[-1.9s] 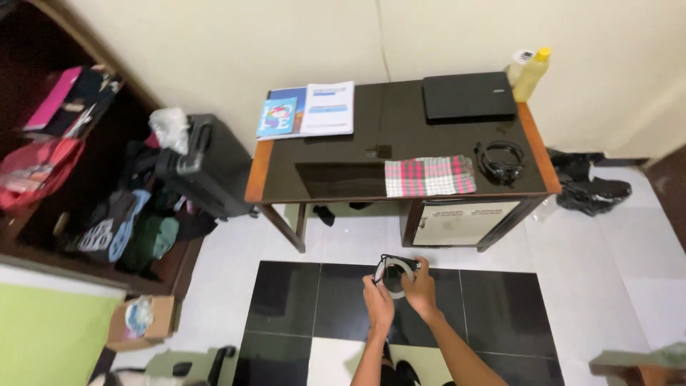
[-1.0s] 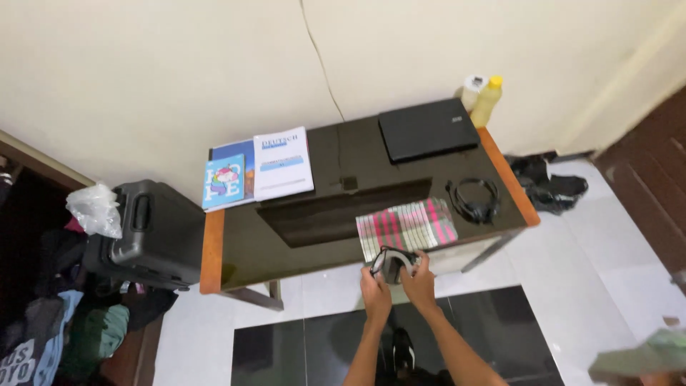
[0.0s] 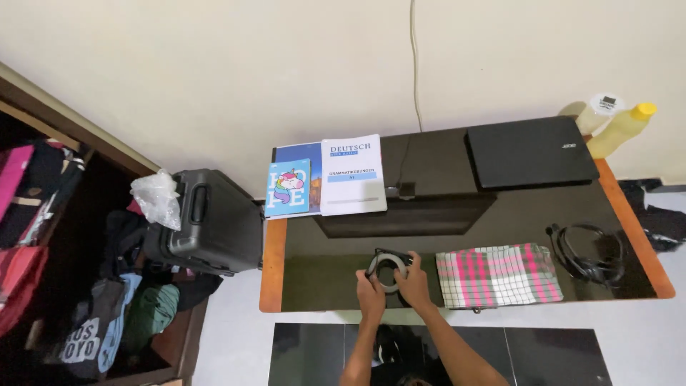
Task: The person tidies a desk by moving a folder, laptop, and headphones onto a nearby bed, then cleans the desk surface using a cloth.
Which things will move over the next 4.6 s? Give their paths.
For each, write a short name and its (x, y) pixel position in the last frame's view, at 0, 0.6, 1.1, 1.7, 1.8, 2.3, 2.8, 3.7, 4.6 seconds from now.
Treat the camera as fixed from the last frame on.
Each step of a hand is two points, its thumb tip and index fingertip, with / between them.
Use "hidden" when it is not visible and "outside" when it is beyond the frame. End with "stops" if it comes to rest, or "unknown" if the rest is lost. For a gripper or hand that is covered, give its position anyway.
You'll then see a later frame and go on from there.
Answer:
roll of tape: (387, 272) (400, 283) (410, 281) (410, 282) (410, 281) (412, 275) stops
black power cable: (387, 258) (380, 260) (380, 261) (380, 258) (383, 254) (425, 235) (464, 248) (462, 196) (464, 166)
left hand: (371, 272)/(373, 276) (365, 275)/(366, 278) (373, 283)/(373, 288) (371, 275)/(368, 272) (371, 271)/(368, 264) (411, 253)/(408, 242) (454, 245)/(459, 241) (463, 153)/(459, 165) (459, 156)/(449, 146)
right hand: (395, 268)/(408, 251) (408, 277)/(410, 273) (416, 280)/(425, 274) (398, 296)/(427, 267) (393, 291)/(429, 263) (429, 263)/(452, 243) (468, 257)/(497, 219) (465, 189)/(472, 188) (473, 153)/(481, 151)

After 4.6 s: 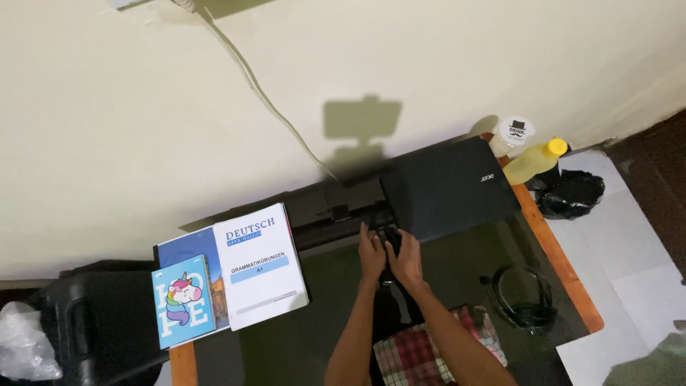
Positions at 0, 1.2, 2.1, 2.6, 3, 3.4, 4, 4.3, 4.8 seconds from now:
black headphones: (522, 299) (508, 295) (360, 279) (350, 239) stops
left hand: (375, 237)/(361, 223) (517, 304)/(504, 319) (352, 306)/(339, 303) (335, 257)/(321, 254) (331, 259)/(318, 254) (339, 304)/(329, 293) outside outside outside
right hand: (388, 240)/(398, 230) (542, 307)/(555, 305) (376, 303)/(385, 279) (346, 267)/(376, 245) (349, 266)/(371, 241) (364, 301)/(373, 279) outside outside outside

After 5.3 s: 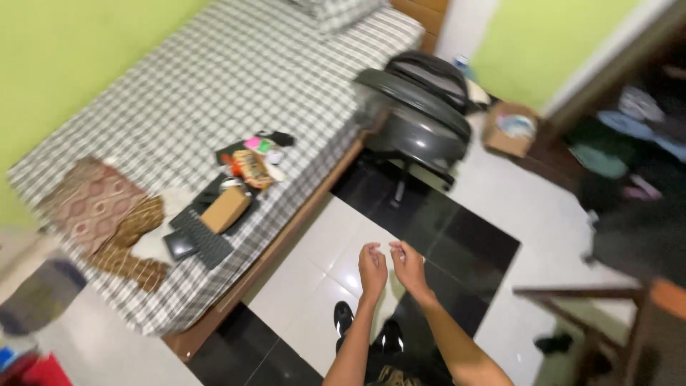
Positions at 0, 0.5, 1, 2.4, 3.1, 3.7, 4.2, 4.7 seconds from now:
black rolled sock: (282, 138) (282, 138) (282, 138) (282, 138) (261, 118) (237, 90) (212, 61) (177, 19)
pink and green sticky notes pack: (258, 145) (258, 145) (258, 145) (258, 145) (258, 145) (257, 143) (276, 140) (280, 128)
left hand: (377, 252)/(378, 246) (282, 223)/(283, 220) (253, 191)/(254, 192) (241, 130)/(241, 129) (248, 126)/(242, 136) (241, 127)/(239, 131) (243, 124)/(248, 128) (257, 141)/(245, 133)
right hand: (393, 249)/(389, 243) (289, 218)/(286, 216) (258, 189)/(258, 187) (254, 133)/(253, 130) (262, 125)/(268, 114) (257, 121)/(263, 113) (265, 116)/(270, 126) (253, 126)/(262, 111)

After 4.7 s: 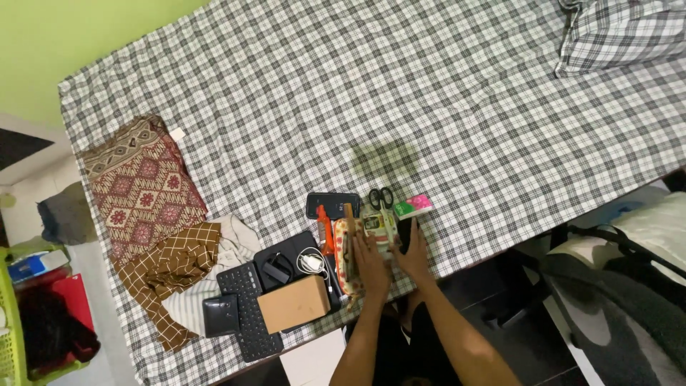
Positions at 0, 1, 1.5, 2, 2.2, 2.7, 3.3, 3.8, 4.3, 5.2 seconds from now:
white rolled sock: hidden hidden (386, 236) (381, 241) (376, 249) (369, 279) outside outside outside outside
black rolled sock: (404, 232) (404, 232) (404, 232) (427, 264) (405, 270) outside outside outside outside outside
yellow packet in clear plastic: (374, 226) (384, 229) (385, 200) stops
left hand: (381, 254)/(370, 233) (381, 254)/(367, 239) (385, 255)/(367, 239) (381, 240)/(369, 240) (373, 250)/(363, 249) (411, 345)/(385, 292) outside outside outside outside
right hand: (389, 242)/(415, 217) (386, 247)/(400, 227) (387, 254)/(400, 237) (408, 257)/(400, 246) (406, 257)/(404, 236) (388, 314)/(406, 271) outside outside outside outside

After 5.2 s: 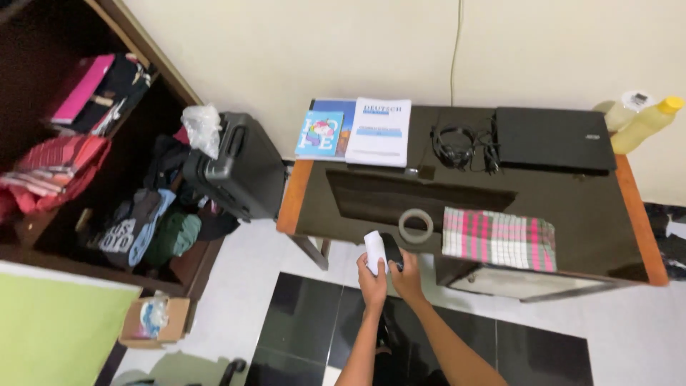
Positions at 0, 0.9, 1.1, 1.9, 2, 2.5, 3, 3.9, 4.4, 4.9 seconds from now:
roll of tape: (416, 225) (416, 226) (412, 211) (287, 210) (280, 208) (273, 207) (276, 219) hidden hidden hidden
white rolled sock: (374, 250) (374, 216) (373, 213) (371, 218) (371, 218) (371, 218) (371, 218) hidden hidden hidden
black rolled sock: (391, 251) (391, 219) (391, 219) (391, 219) (391, 219) (391, 219) (391, 219) hidden hidden hidden
left hand: (381, 258)/(367, 253) (382, 213)/(364, 203) (391, 209)/(386, 205) (279, 218)/(274, 215) (272, 216)/(267, 214) (266, 221)/(263, 219) (271, 299)/(264, 296) outside outside outside
right hand: (390, 262)/(398, 250) (416, 242)/(410, 230) (414, 224)/(405, 217) (289, 222)/(287, 226) (281, 221)/(279, 225) (278, 226)/(273, 219) (276, 295)/(271, 296) outside outside outside

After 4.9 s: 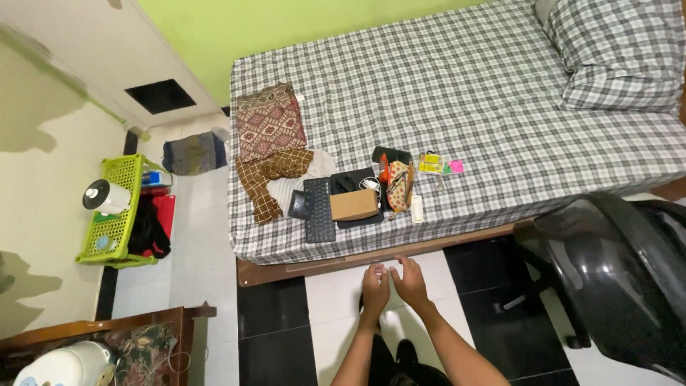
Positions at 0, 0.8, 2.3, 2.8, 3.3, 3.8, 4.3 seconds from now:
pink and green sticky notes pack: (453, 167) (453, 167) hidden hidden hidden hidden (473, 261)
yellow packet in clear plastic: (430, 163) (430, 163) (428, 167) (426, 168) (431, 164) (445, 182) (488, 247)
black-handled scissors: hidden hidden (424, 138) (424, 138) (430, 130) (454, 145) (508, 218)
left hand: (383, 268)/(382, 266) (408, 185)/(405, 181) (425, 151)/(417, 147) (426, 157)/(418, 160) (434, 143)/(425, 148) (447, 169)/(439, 170) (486, 243)/(490, 242)
right hand: (390, 266)/(394, 257) (411, 194)/(417, 183) (430, 160)/(444, 161) (423, 154)/(436, 158) (430, 155)/(439, 159) (445, 170)/(452, 174) (493, 243)/(497, 243)

